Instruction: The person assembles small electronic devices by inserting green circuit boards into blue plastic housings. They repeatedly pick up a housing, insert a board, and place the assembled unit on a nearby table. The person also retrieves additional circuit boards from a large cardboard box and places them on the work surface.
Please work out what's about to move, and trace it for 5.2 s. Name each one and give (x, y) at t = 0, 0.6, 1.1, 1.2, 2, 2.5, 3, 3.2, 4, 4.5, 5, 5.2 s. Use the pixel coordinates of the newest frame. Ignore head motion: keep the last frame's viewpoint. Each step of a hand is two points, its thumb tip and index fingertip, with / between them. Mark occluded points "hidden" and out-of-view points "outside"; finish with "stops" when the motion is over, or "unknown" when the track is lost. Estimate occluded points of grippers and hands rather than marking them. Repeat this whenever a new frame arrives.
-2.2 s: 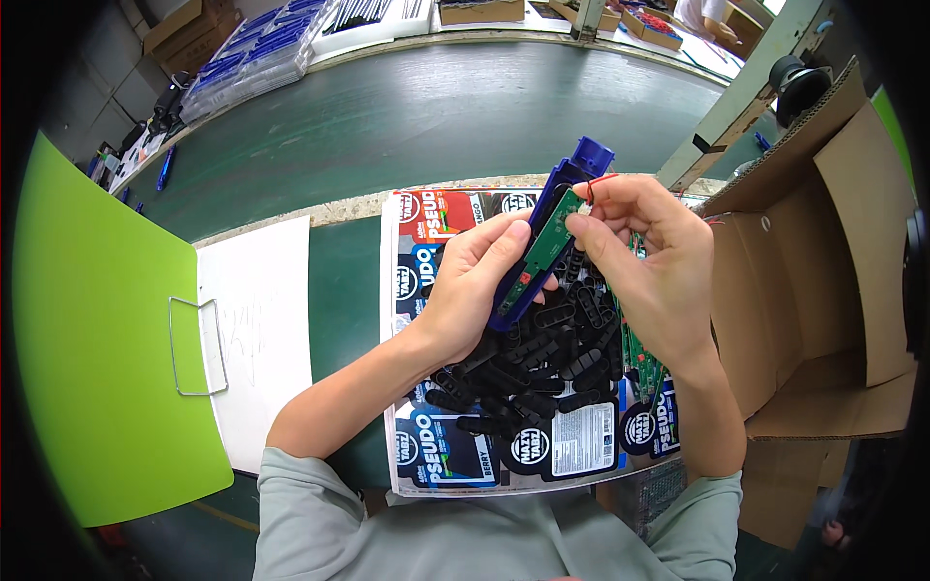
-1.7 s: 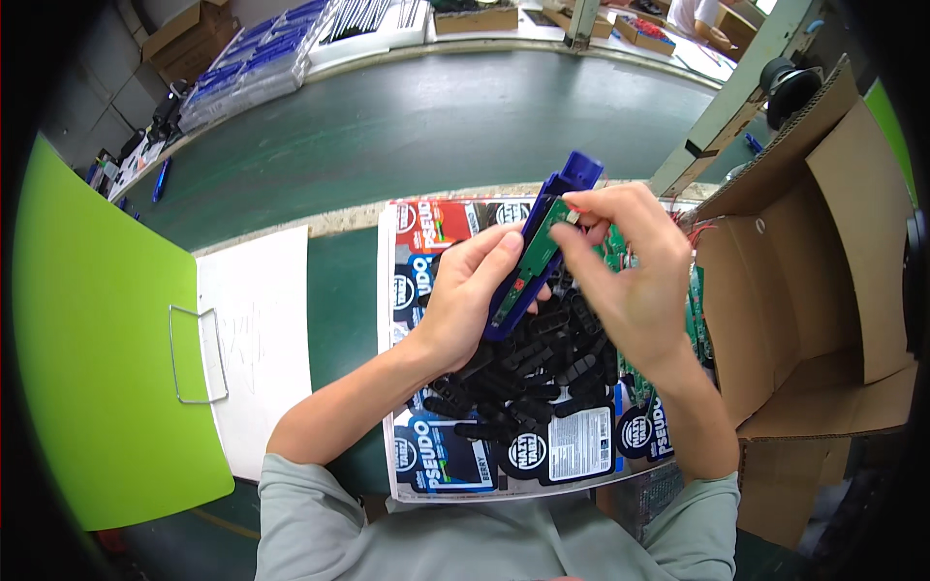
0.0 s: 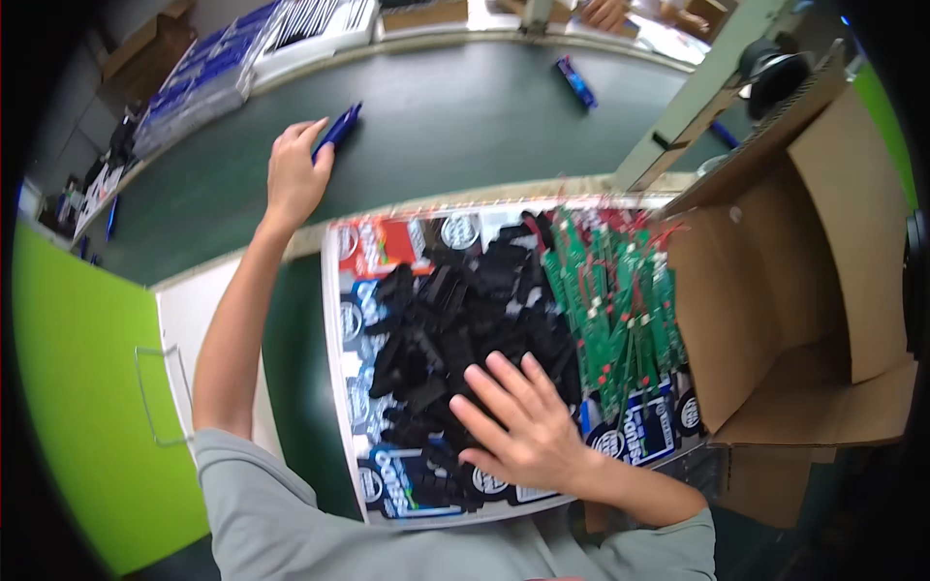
blue plastic housing: (336, 132) (300, 181) stops
clear plastic tray: hidden hidden hidden hidden (660, 451) (667, 454) (694, 474) (698, 478) (675, 475) (626, 503) (626, 492) (631, 458)
left hand: (325, 148)/(322, 127) (414, 368)/(410, 287) (414, 367)/(407, 283) (410, 362)/(406, 279) (421, 300)/(436, 236) (654, 545)/(666, 533) (610, 458)/(589, 434) (593, 444)/(592, 433) (601, 473)/(606, 471) (590, 462)/(591, 463) (590, 393)/(586, 394) (581, 381)/(579, 376)
right hand: (466, 456)/(458, 403) (452, 513)/(418, 471) (451, 447)/(434, 422) (454, 442)/(445, 413) (626, 474)/(622, 484) (655, 481)/(648, 488) (641, 511)/(635, 520) (635, 517)/(630, 525) (619, 494)/(613, 503) (678, 574)/(680, 578) (691, 560)/(690, 548) (711, 535)/(714, 518)

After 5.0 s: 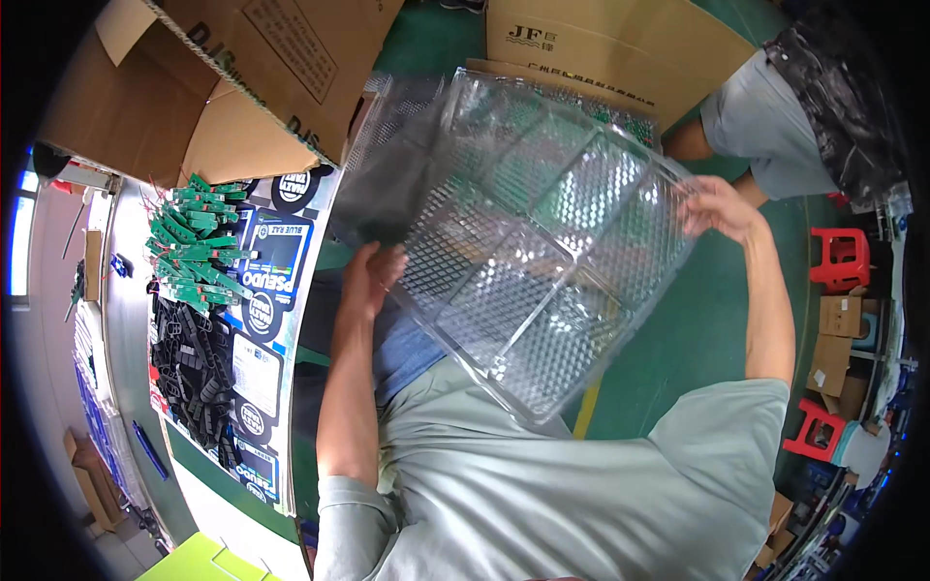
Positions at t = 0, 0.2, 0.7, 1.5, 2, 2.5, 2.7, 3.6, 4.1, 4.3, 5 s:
clear plastic tray: (530, 240) (501, 213) (399, 120) (379, 126) (374, 136) (375, 143) (372, 145) (414, 125) hidden hidden hidden
left hand: (368, 242)/(378, 243) (346, 250)/(359, 243) (314, 319)/(295, 309) (339, 305)/(322, 294) (346, 302)/(327, 293) (349, 295)/(329, 287) (348, 296)/(329, 289) (362, 302)/(346, 292) (445, 377)/(444, 337) (331, 439)/(322, 398) (186, 420)/(176, 409)
right hand: (691, 202)/(676, 193) (660, 159)/(639, 143) (464, 119)/(462, 111) (396, 181)/(406, 177) (396, 206)/(407, 207) (395, 221)/(414, 223) (395, 223)/(414, 224) (365, 187)/(356, 183) (439, 191)/(434, 185) (391, 234)/(388, 231) (173, 256)/(159, 238)

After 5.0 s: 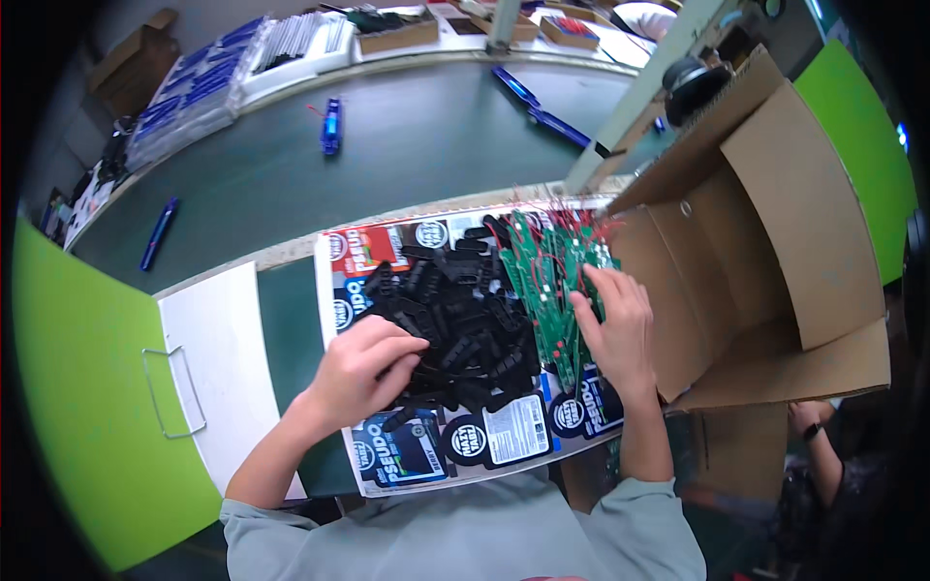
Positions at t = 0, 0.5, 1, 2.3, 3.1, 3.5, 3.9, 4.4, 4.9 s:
blue plastic housing: (559, 128) (559, 128) (559, 128) (478, 124) (440, 253) (454, 260) (425, 257) (417, 256) (427, 268)
black rubber button pad: hidden hidden hidden (535, 299) (438, 264) (430, 260) (422, 256) (415, 255) (434, 256)
green circuit board with red wires: hidden hidden hidden hidden hidden hidden hidden (589, 333) (500, 312)
left hand: (408, 360)/(419, 348) (419, 315)/(429, 303) (416, 294)/(424, 282) (469, 135)/(471, 111) (428, 284)/(431, 249) (429, 282)/(429, 262) (414, 273)/(416, 256) (407, 271)/(413, 249) (420, 279)/(431, 251)
right hand: (579, 299)/(590, 273) (589, 285)/(600, 264) (507, 333)/(507, 305) (545, 299)/(553, 283) (457, 253)/(467, 241) (461, 256)/(496, 214) (550, 254)/(565, 234) (587, 319)/(600, 299) (532, 281)/(540, 245)

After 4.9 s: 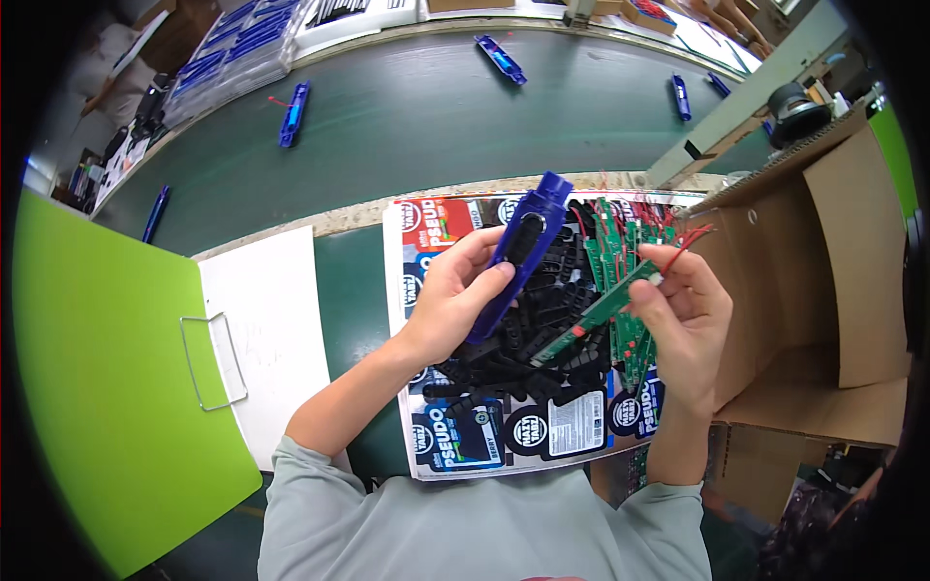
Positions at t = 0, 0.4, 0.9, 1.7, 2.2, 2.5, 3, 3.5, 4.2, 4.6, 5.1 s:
blue plastic housing: (519, 254) (515, 252) (517, 252) (518, 262) (526, 266) (540, 255) (530, 266) (562, 282) (558, 278) (556, 294) (562, 308)
green circuit board with red wires: (596, 312) (526, 284) (522, 278) (517, 287) (526, 263) (545, 249) (539, 262) (571, 281) (567, 276) (561, 284) (567, 305)
white foam tray of circuit boards: hidden hidden hidden (165, 82) (165, 82) (165, 82) (165, 82) (165, 87) (154, 68) (170, 98) (219, 174)
bunch of blue batteries: hidden hidden hidden hidden (143, 75) (143, 75) (143, 75) (136, 78) (144, 41) (168, 40) (234, 31)
left hand: (508, 264)/(519, 232) (495, 250)/(523, 233) (500, 252)/(525, 233) (500, 256)/(525, 235) (510, 266)/(525, 237) (527, 273)/(532, 236) (461, 208)/(460, 175) (175, 107)/(184, 112) (174, 105)/(185, 99) (202, 156)/(209, 133) (243, 267)/(261, 209)
right hand: (633, 285)/(644, 248) (549, 266)/(565, 241) (545, 262)/(557, 235) (545, 266)/(552, 242) (541, 248)/(569, 212) (551, 240)/(576, 207) (565, 233)/(575, 212) (596, 244)/(600, 224) (587, 233)/(587, 213) (583, 241)/(582, 223) (576, 269)/(581, 250)

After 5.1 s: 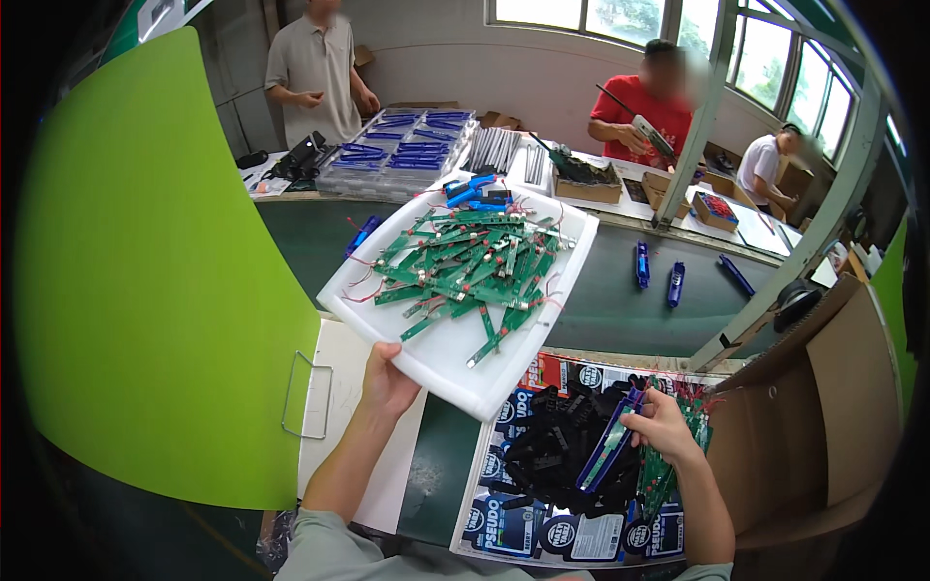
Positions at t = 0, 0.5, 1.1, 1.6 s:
blue plastic housing: (610, 439) (618, 457) (617, 449) (617, 449)
white foam tray of circuit boards: (459, 288) (518, 305) stops
bunch of blue batteries: (477, 195) (554, 220) (566, 233) (575, 242)
left hand: (397, 345)/(413, 310) (434, 357)/(457, 326) (431, 374)/(459, 345) (429, 377)/(457, 348)
right hand: (623, 419)/(628, 407) (642, 421)/(658, 403) (570, 259)/(576, 222) (579, 276)/(589, 249)

